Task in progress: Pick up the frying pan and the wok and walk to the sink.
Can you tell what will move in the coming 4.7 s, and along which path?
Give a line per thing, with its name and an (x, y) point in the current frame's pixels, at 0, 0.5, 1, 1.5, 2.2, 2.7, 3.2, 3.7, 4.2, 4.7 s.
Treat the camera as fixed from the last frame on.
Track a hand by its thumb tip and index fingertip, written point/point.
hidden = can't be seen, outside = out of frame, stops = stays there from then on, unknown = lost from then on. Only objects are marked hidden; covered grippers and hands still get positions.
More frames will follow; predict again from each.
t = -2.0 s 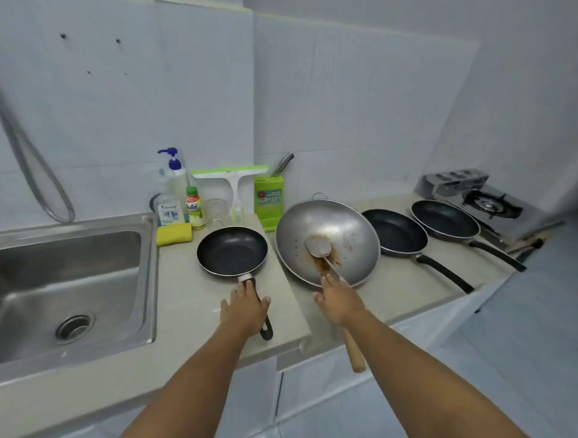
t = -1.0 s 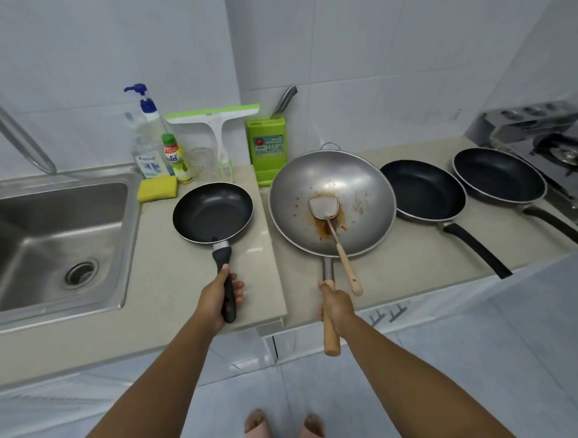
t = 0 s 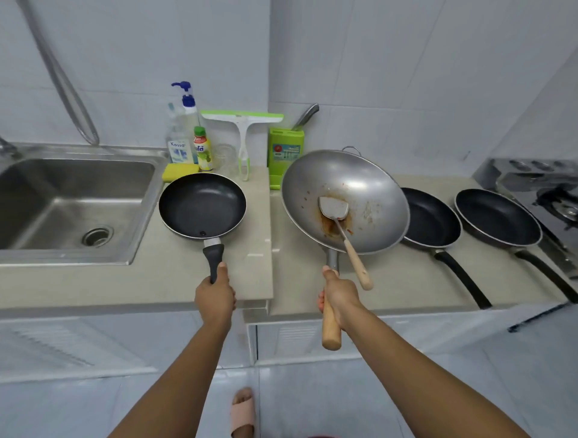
small black frying pan: (203, 209) (107, 272) outside outside outside hidden outside outside outside outside
steel wok with spatula: (344, 203) (277, 205) (81, 257) outside outside outside outside outside outside outside
left hand: (221, 265)/(228, 283) (155, 340)/(175, 357) outside outside outside outside outside outside outside outside
right hand: (325, 267)/(321, 286) (287, 300)/(288, 322) (115, 374)/(125, 407) outside outside outside outside outside outside outside

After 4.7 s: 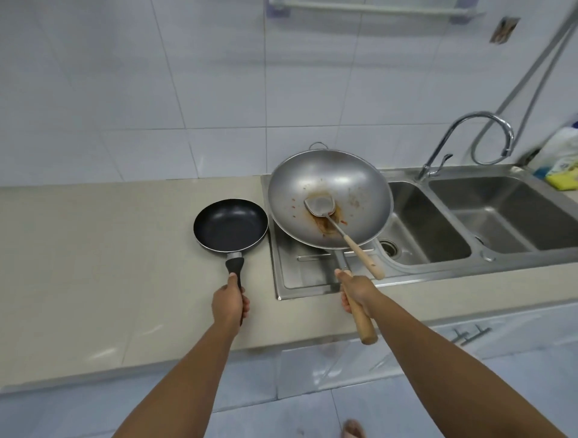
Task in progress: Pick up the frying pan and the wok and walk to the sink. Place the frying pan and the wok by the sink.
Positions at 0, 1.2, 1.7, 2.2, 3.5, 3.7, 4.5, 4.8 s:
left hand: (233, 276)/(245, 293) (278, 268)/(249, 249) (421, 268)/(408, 240) outside/(568, 284) outside outside outside outside
right hand: (338, 272)/(340, 287) (336, 264)/(340, 259) (456, 274)/(468, 269) outside outside outside outside outside

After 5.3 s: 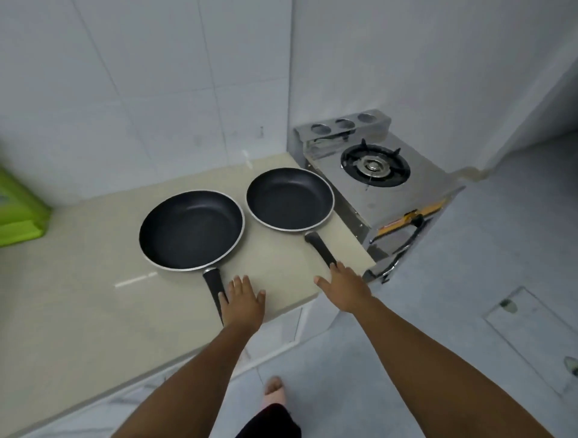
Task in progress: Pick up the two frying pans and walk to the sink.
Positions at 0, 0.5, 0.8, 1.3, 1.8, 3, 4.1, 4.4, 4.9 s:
large black frying pan: (192, 231) (193, 231) (194, 232) (194, 235) (158, 248) outside hidden hidden hidden
large black frying pan: (291, 200) (293, 201) (292, 200) (294, 199) (276, 193) outside hidden hidden hidden
left hand: (259, 288)/(243, 274) (227, 296)/(208, 279) (223, 281)/(232, 299) (224, 278)/(237, 294) (199, 296)/(221, 316) outside unknown
right hand: (317, 276)/(333, 263) (302, 239)/(315, 251) (305, 238)/(316, 252) (313, 235)/(325, 249) (300, 233)/(312, 249) (34, 412)/(81, 410) outside unknown

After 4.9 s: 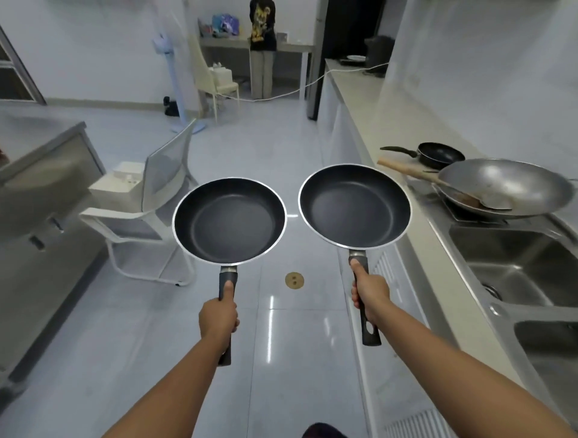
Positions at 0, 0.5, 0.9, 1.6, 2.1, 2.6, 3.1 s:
large black frying pan: (229, 222) (241, 149) (253, 117) (305, 91) (351, 91) (378, 94) (388, 96)
large black frying pan: (355, 208) (334, 140) (325, 112) (358, 96) (394, 101) (402, 107) (402, 109)
left hand: (227, 281)/(236, 307) (242, 186)/(248, 203) (248, 146)/(252, 160) (291, 110)/(288, 118) (334, 106)/(328, 112) (359, 104)/(351, 108) (369, 105)/(360, 109)
right hand: (354, 261)/(354, 284) (333, 173)/(333, 187) (324, 141)/(324, 151) (348, 118)/(343, 125) (379, 120)/(371, 123) stops

